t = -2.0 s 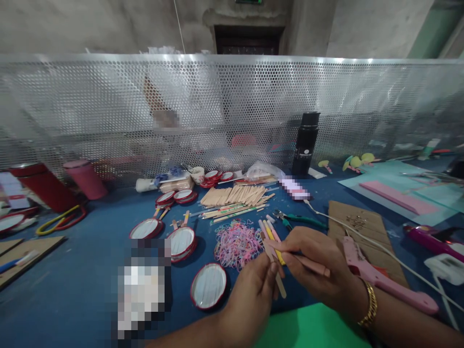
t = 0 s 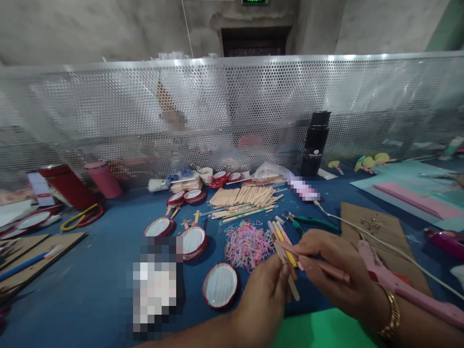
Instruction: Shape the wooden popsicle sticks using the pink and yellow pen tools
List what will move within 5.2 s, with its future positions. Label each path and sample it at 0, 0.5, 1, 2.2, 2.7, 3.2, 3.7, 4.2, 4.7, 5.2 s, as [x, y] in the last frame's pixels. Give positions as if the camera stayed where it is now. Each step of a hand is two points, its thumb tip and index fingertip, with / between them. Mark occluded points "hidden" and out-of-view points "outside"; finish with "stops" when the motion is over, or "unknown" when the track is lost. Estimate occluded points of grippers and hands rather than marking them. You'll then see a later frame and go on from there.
right hand: [303, 262]/[292, 256] [302, 260]/[293, 254] [300, 259]/[291, 257] [305, 258]/[295, 256] [305, 257]/[297, 257] [305, 254]/[299, 251] [305, 255]/[303, 256] [305, 254]/[299, 256] [304, 257]/[300, 257] [305, 259]/[301, 261]

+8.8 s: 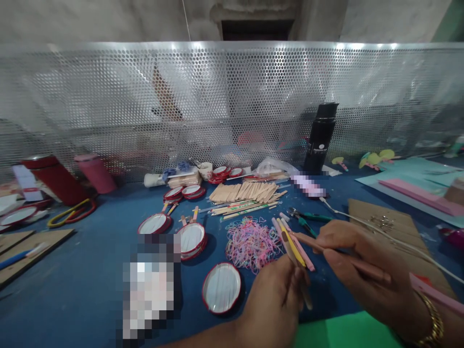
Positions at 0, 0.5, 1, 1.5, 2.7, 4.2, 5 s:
right hand: [328, 254]/[319, 251] [326, 256]/[316, 255] [325, 254]/[318, 250] [323, 256]/[317, 260] [327, 251]/[321, 247] [327, 257]/[321, 259] [326, 258]/[320, 261]

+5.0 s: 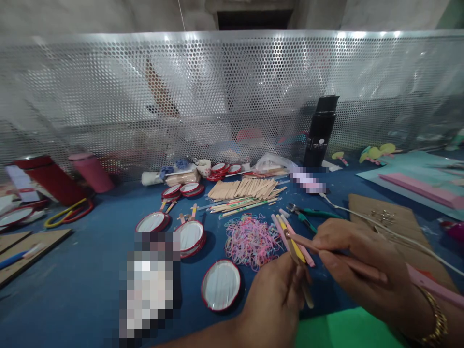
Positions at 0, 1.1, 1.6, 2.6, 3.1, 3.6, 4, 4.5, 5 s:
right hand: [325, 255]/[319, 258] [327, 249]/[321, 249] [325, 255]/[318, 254] [323, 255]/[316, 255] [324, 253]/[317, 256] [323, 250]/[318, 250] stops

